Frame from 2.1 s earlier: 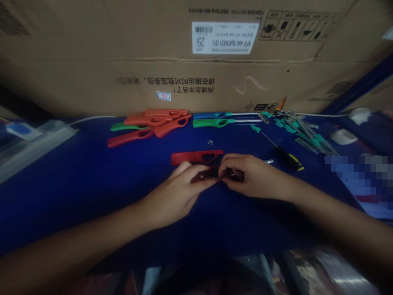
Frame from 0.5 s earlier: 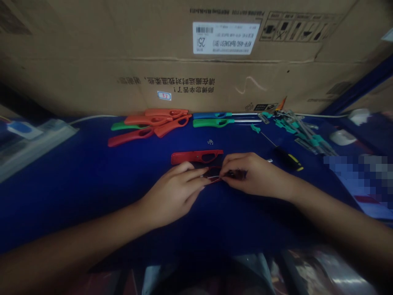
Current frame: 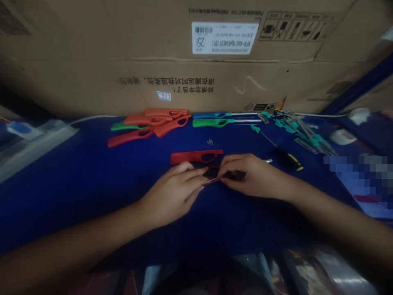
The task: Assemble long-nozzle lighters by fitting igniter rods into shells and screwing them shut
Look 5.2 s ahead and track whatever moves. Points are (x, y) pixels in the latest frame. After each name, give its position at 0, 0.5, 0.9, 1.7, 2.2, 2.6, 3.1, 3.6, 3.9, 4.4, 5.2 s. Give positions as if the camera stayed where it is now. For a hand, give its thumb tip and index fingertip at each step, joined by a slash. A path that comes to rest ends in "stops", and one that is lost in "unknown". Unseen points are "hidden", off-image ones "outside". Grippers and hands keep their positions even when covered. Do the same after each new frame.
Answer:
left hand: (204, 186)/(214, 181) (204, 186)/(213, 181) (204, 186)/(213, 181) (203, 186)/(214, 180) (200, 187)/(219, 179) (200, 186)/(218, 180) (197, 188)/(220, 180) (195, 188)/(220, 183) (194, 188)/(219, 183) (199, 189)/(216, 184) (198, 189)/(215, 185)
right hand: (225, 179)/(218, 182) (223, 178)/(217, 181) (224, 178)/(218, 180) (229, 178)/(220, 179) (234, 179)/(230, 187) (229, 181)/(222, 181) (226, 173)/(222, 179) (228, 178)/(224, 186) stops

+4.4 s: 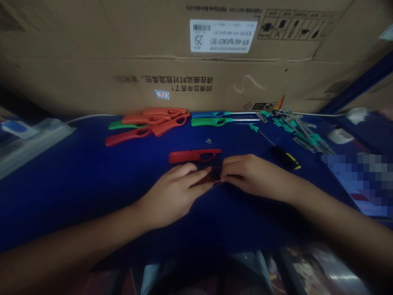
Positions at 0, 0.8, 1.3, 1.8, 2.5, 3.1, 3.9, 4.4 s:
small teal plastic trigger: (254, 128) (254, 128) (254, 128) (254, 127) (235, 140) (227, 160) (218, 173) (217, 174)
left hand: (197, 188)/(214, 183) (196, 188)/(213, 184) (198, 186)/(213, 182) (200, 186)/(211, 180) (199, 187)/(212, 177) (201, 183)/(208, 172) (204, 183)/(210, 176) (204, 184)/(210, 176)
right hand: (224, 178)/(222, 185) (224, 178)/(221, 185) (220, 175)/(219, 180) (255, 131)/(255, 126) (235, 142)/(235, 141) (223, 163)/(229, 159) (230, 174)/(228, 177) (229, 174)/(227, 179)

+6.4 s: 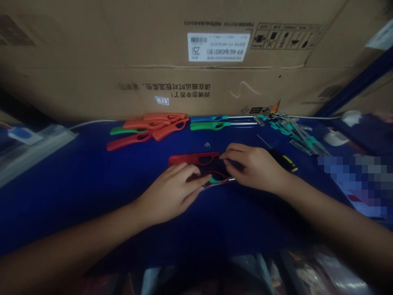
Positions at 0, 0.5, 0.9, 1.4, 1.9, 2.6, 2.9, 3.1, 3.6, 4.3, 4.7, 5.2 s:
red lighter shell with metal nozzle: (215, 179) (217, 180) (217, 179) (217, 179) (220, 182) (205, 187) (205, 187) (200, 188) (201, 188) (207, 190) stops
small clear lighter gas tank: hidden hidden hidden hidden (264, 130) (200, 163) (187, 170) (188, 170) (187, 172) (193, 178) (195, 179) (197, 179)
left hand: (200, 187)/(212, 177) (199, 189)/(212, 179) (199, 188)/(213, 177) (199, 189)/(213, 177) (203, 191)/(216, 178) (199, 177)/(204, 163) (198, 177)/(201, 172) (195, 176)/(195, 172) (195, 171)/(199, 176) (195, 172)/(202, 178) (196, 176)/(201, 179) (197, 176)/(202, 178)
right hand: (227, 163)/(220, 162) (241, 141)/(238, 137) (272, 128)/(274, 121) (266, 131)/(258, 127) (268, 131)/(266, 132) (207, 171)/(204, 169) (200, 190)/(199, 183) (210, 196)/(206, 191) (213, 189)/(213, 190) (208, 182)/(210, 181) (212, 172)/(212, 174) (209, 175)/(214, 184)

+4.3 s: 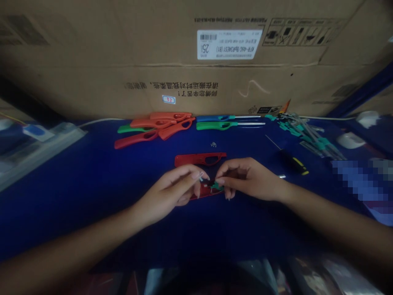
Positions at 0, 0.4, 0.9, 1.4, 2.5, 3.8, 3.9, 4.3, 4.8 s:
small clear lighter gas tank: (200, 178) (202, 180) (203, 179) (206, 182) (210, 190) (210, 184) (210, 182) stops
left hand: (203, 172)/(209, 178) (203, 176)/(208, 180) (205, 176)/(209, 178) (206, 179)/(209, 181) (211, 188)/(212, 186) (212, 189)/(211, 181) (210, 186)/(209, 186) (209, 185)/(209, 192) (209, 185)/(211, 190)
right hand: (215, 183)/(217, 182) (220, 172)/(220, 175) (217, 176)/(221, 185) (216, 184)/(215, 189) (216, 191)/(215, 193) (215, 185)/(216, 188) (215, 183)/(217, 185) (214, 185)/(217, 184) (215, 187)/(217, 185)

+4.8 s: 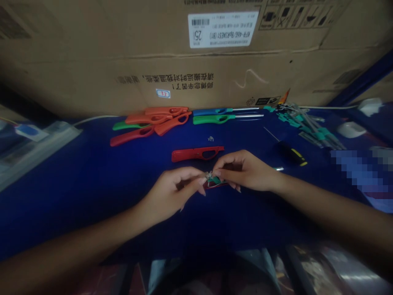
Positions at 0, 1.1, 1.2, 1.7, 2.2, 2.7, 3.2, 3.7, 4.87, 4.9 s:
right hand: (211, 181)/(214, 179) (211, 177)/(213, 177) (211, 176)/(213, 177) (212, 172)/(210, 177) (210, 171)/(215, 176) (209, 174)/(215, 178) (211, 169)/(215, 178) (213, 169)/(211, 171) (215, 158)/(212, 165) (213, 160)/(211, 167)

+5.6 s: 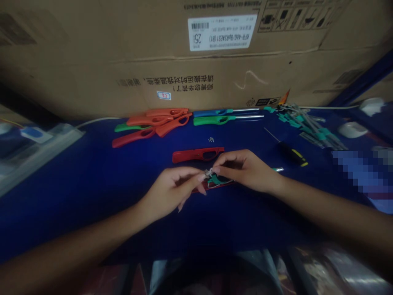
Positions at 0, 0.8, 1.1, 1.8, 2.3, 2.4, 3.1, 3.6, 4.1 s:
small clear lighter gas tank: (207, 174) (200, 184) (200, 184) stops
left hand: (206, 176)/(207, 185) (199, 186)/(199, 186) (196, 184)/(197, 186) (197, 189)/(202, 190) stops
right hand: (212, 172)/(212, 173) (215, 163)/(211, 167) (214, 163)/(212, 167) (214, 183)/(207, 181) (211, 181)/(207, 181) (210, 180)/(207, 182) (217, 186)/(207, 188) (214, 181)/(207, 180) (212, 177)/(206, 177)

